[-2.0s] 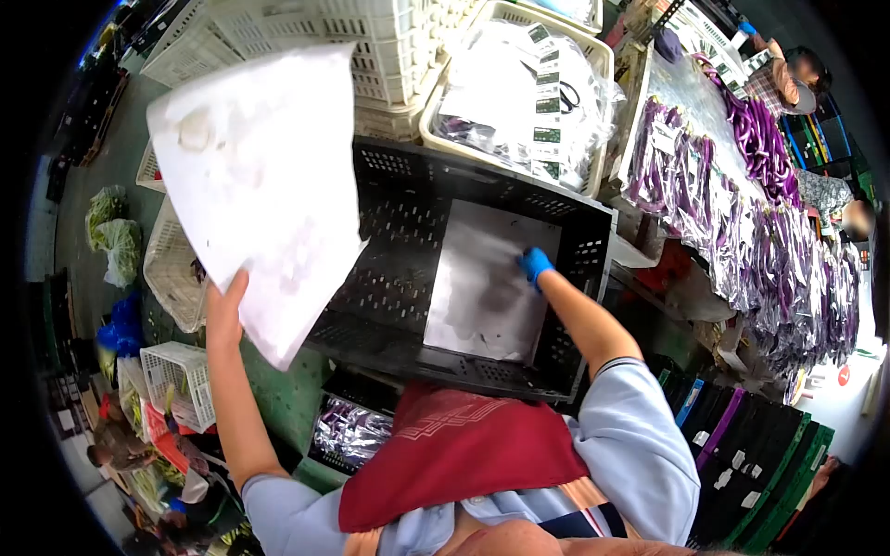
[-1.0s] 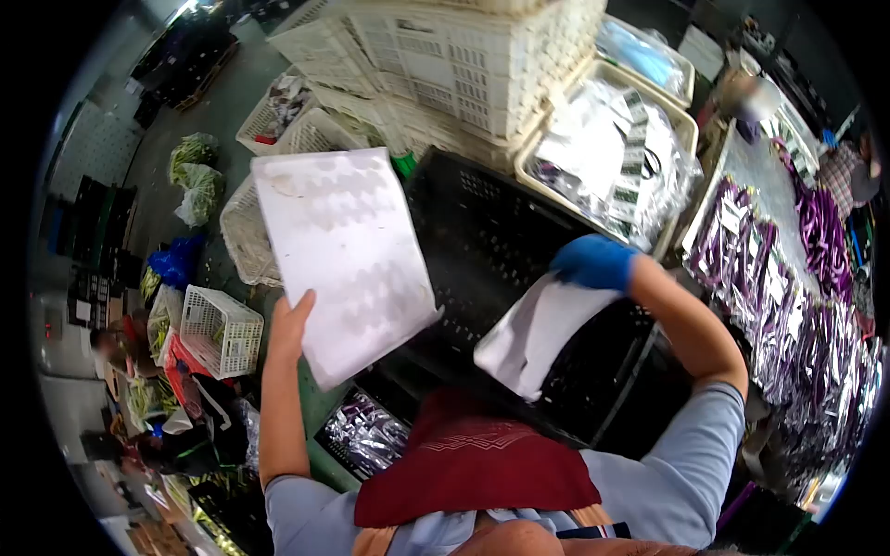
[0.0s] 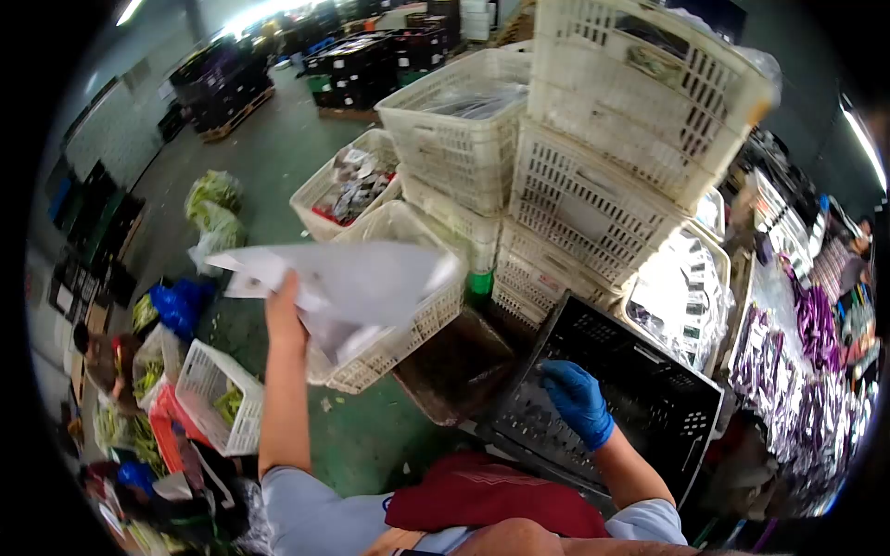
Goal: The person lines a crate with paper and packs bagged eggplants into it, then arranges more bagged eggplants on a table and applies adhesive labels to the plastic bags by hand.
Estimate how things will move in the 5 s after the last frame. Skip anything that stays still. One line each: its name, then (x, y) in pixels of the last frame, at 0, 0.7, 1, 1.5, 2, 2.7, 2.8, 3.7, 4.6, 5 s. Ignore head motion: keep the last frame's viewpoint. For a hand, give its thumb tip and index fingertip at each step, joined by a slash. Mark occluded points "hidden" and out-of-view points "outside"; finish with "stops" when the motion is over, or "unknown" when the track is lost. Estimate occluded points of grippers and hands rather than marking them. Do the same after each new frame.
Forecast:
stained white paper sheet: (341, 278) (350, 185) stops
damp white paper sheet: (348, 306) (351, 192) (351, 192) (351, 192) (351, 192) hidden hidden hidden hidden hidden
labeled bag of eggplants: hidden (773, 380) (773, 380) (773, 380) (773, 380) (776, 372) (774, 372) (792, 368) (788, 366) (793, 361)
left hand: (292, 275)/(297, 265) (449, 219)/(453, 217) (628, 319)/(632, 314) (720, 450)/(717, 450) (715, 418)/(713, 417) (750, 358)/(743, 350) (748, 357)/(742, 348) (765, 360)/(760, 357) (773, 359)/(771, 363) (772, 362)/(770, 365)
right hand: (548, 384)/(543, 368) (612, 455)/(612, 444) (672, 495)/(675, 484) (717, 514)/(719, 503) (746, 474)/(738, 467) (775, 384)/(773, 382) (772, 383)/(769, 382) (795, 375)/(791, 371) (783, 388)/(780, 383) (787, 380)/(788, 376)

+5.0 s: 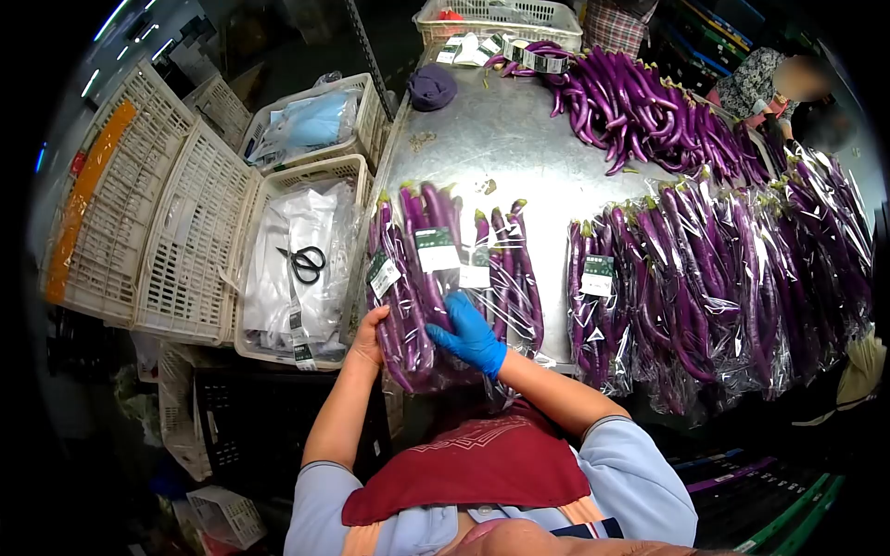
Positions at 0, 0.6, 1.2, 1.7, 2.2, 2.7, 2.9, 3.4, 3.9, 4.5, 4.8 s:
dark gray crate of label strips: hidden hidden (555, 70) (546, 129) (529, 90) (218, 448) (248, 553) outside outside outside (471, 526)
labeled bag of eggplants: (394, 299) (367, 294) stops
labeled bag of eggplants: (421, 292) (401, 291) stops
labeled bag of eggplants: (439, 275) (428, 290) (434, 282) (437, 307) stops
labeled bag of eggplants: (503, 292) (491, 301) (557, 301) (516, 308) stops
left hand: (386, 308)/(409, 301) (429, 319)/(433, 303) (446, 345)/(448, 335) (427, 46)/(426, 79) (328, 23)/(336, 26) (126, 508)/(103, 443) unknown
right hand: (429, 328)/(442, 310) (495, 286)/(503, 285) (564, 239)/(554, 241) (672, 125)/(653, 126) (745, 29)/(723, 19) outside outside outside outside outside outside/(523, 555)

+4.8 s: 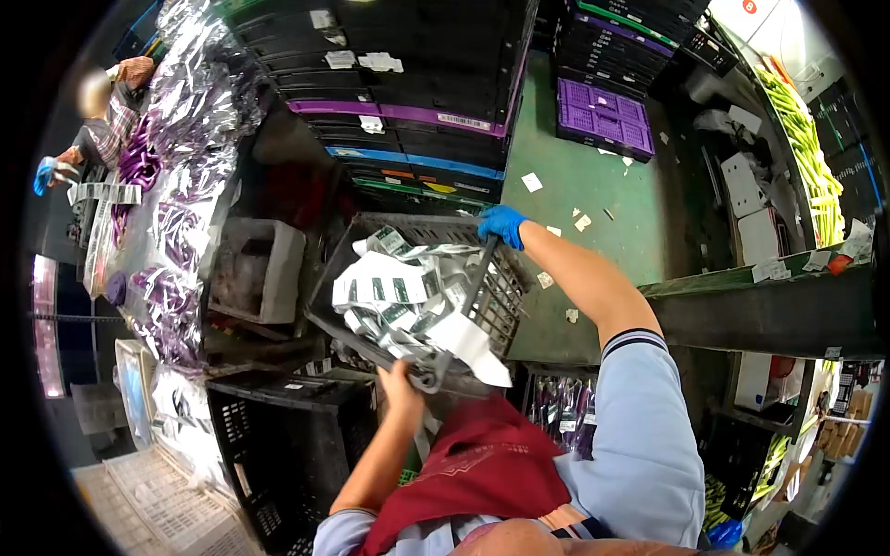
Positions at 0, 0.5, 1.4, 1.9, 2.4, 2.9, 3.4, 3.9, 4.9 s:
dark gray crate of label strips: (417, 299) (510, 312) (541, 300) stops
long strip of labels: (104, 193) (104, 193) (104, 193) (104, 193) (87, 196) (107, 172) (475, 280) (549, 284) hidden
left hand: (408, 363)/(396, 350) (485, 358)/(489, 356) (347, 398)/(343, 380) (284, 383)/(296, 376) (271, 379)/(281, 376) (300, 384)/(312, 375) (293, 379)/(305, 369) (298, 375)/(312, 368) (188, 382)/(196, 371)
right hand: (478, 233)/(476, 230) (552, 261)/(550, 254) (272, 311)/(267, 310) (99, 195)/(106, 173) (74, 197)/(72, 196) (114, 148)/(108, 142) (529, 262)/(532, 261) (557, 297)/(559, 294) (179, 286)/(180, 292)

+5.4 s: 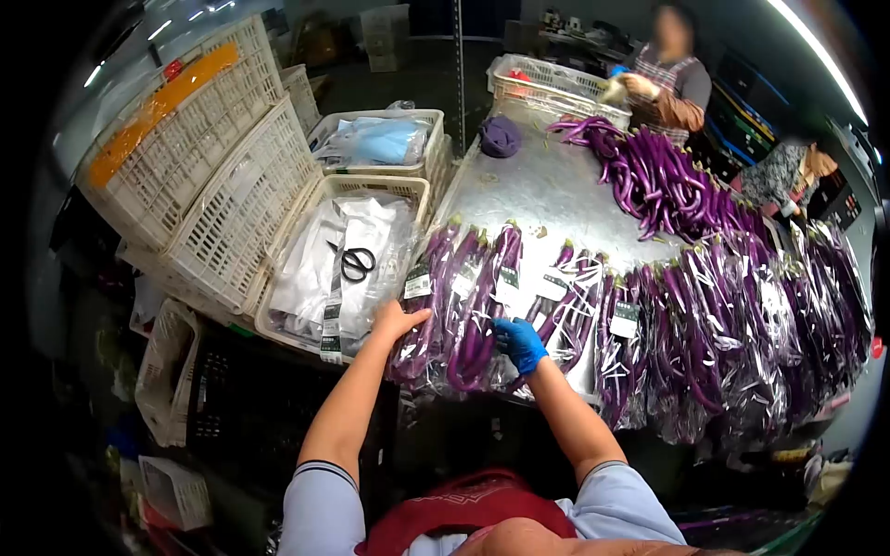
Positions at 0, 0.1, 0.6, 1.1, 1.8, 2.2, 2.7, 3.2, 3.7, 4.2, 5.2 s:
labeled bag of eggplants: (421, 306) (419, 307) (421, 316) (261, 417) (270, 448) (259, 449) stops
labeled bag of eggplants: (456, 306) (456, 306) (456, 306) (456, 306) (456, 306) (456, 306) (458, 317) (316, 360) (263, 385) (267, 386) hidden
labeled bag of eggplants: (488, 309) (491, 308) (504, 307) (397, 301) (271, 418) (258, 418) (274, 425) (271, 420) stops
left hand: (428, 315)/(400, 301) (430, 315)/(409, 306) (411, 304)/(410, 295) (259, 421)/(254, 416) (275, 458)/(274, 469) (277, 428)/(260, 425) (301, 428)/(289, 418) (303, 429)/(291, 418) (304, 426)/(288, 417) (311, 419)/(292, 401) (416, 328)/(419, 322)
right hand: (496, 321)/(496, 322) (500, 317)/(503, 317) (517, 309)/(511, 313) (427, 325)/(418, 296) (277, 426)/(272, 418) (270, 436)/(262, 428) (474, 315)/(475, 318) (339, 383)/(333, 369) (278, 389)/(274, 376) (302, 395)/(293, 389) (615, 341)/(629, 331)

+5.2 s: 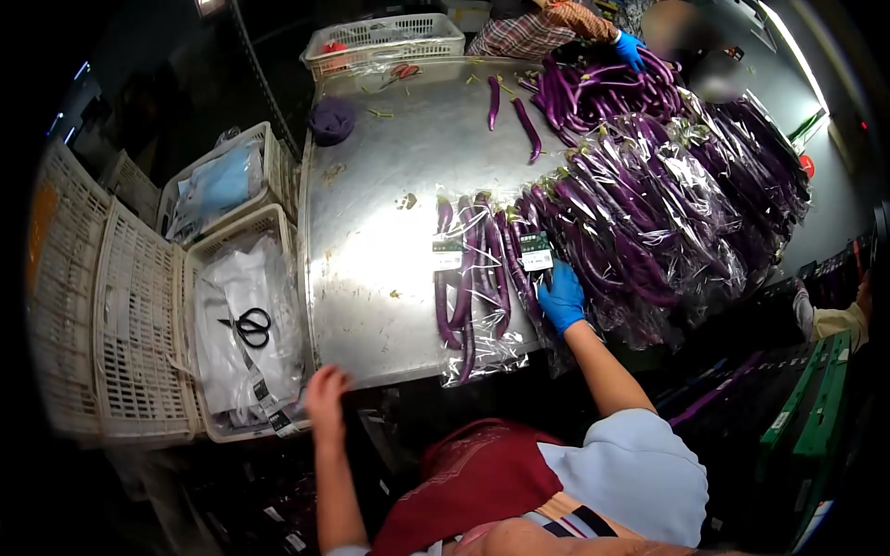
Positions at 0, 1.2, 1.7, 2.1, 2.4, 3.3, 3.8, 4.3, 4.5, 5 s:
labeled bag of eggplants: (470, 285) (362, 354) (233, 493) (314, 489) (324, 481) (331, 494) (324, 493) (310, 504) stops
labeled bag of eggplants: (537, 275) (462, 273) (415, 275) (375, 307) (328, 384) (381, 370) (376, 394) (330, 441) (297, 498) (347, 520)
left hand: (336, 377)/(335, 367) (348, 356)/(351, 348) (251, 531)/(239, 516) (328, 520)/(324, 510) (340, 516)/(336, 505) (316, 490)/(317, 488) (348, 517)/(315, 509) (331, 512)/(318, 503) (271, 535)/(277, 505) (345, 512)/(347, 503)
right hand: (537, 281)/(547, 264) (498, 279)/(506, 266) (436, 227)/(426, 225) (413, 251)/(400, 239) (343, 316)/(327, 308) (402, 309)/(379, 304) (387, 330)/(365, 321) (331, 375)/(315, 373) (317, 447)/(309, 447) (340, 513)/(338, 513)

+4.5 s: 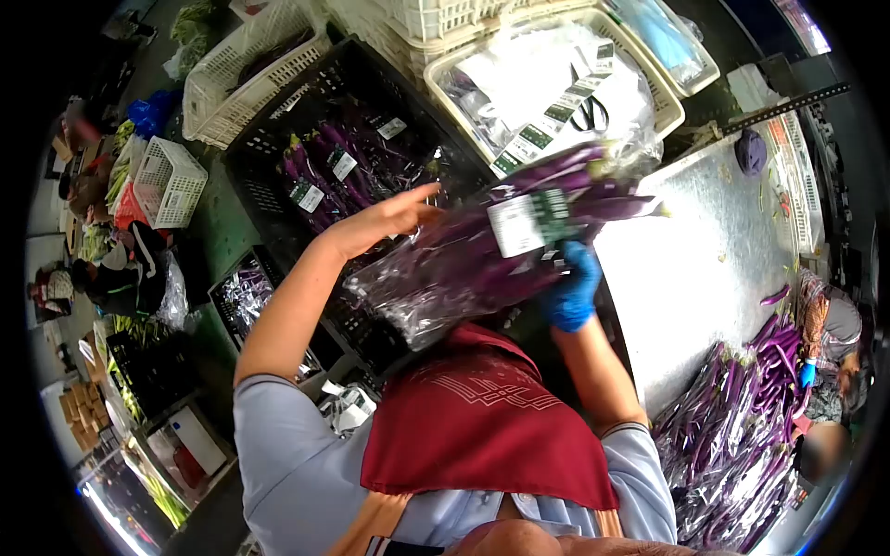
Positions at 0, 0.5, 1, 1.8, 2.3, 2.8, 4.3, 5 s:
labeled bag of eggplants: (501, 243) (421, 279) (439, 277) (445, 286) hidden hidden hidden hidden
unlabeled bag of eggplants: hidden hidden hidden hidden (732, 420) (715, 376) (745, 299) (745, 299)
unlabeled bag of eggplants: hidden hidden hidden hidden hidden (718, 399) (719, 315) (715, 330)
unlabeled bag of eggplants: hidden hidden hidden hidden hidden (718, 424) (715, 371) (720, 365)
left hand: (417, 214)/(437, 198) (414, 265)/(420, 262) (432, 266)/(427, 260) (440, 207)/(435, 180) (468, 126)/(464, 108) (711, 337)/(699, 327) (695, 306)/(697, 287) (686, 322)/(703, 293)
right hand: (576, 256)/(559, 239) (480, 294)/(469, 286) (491, 291)/(484, 283) (520, 335)/(518, 323) (736, 415)/(745, 420) (691, 360)/(704, 351) (709, 369)/(709, 366) (733, 358)/(735, 358)

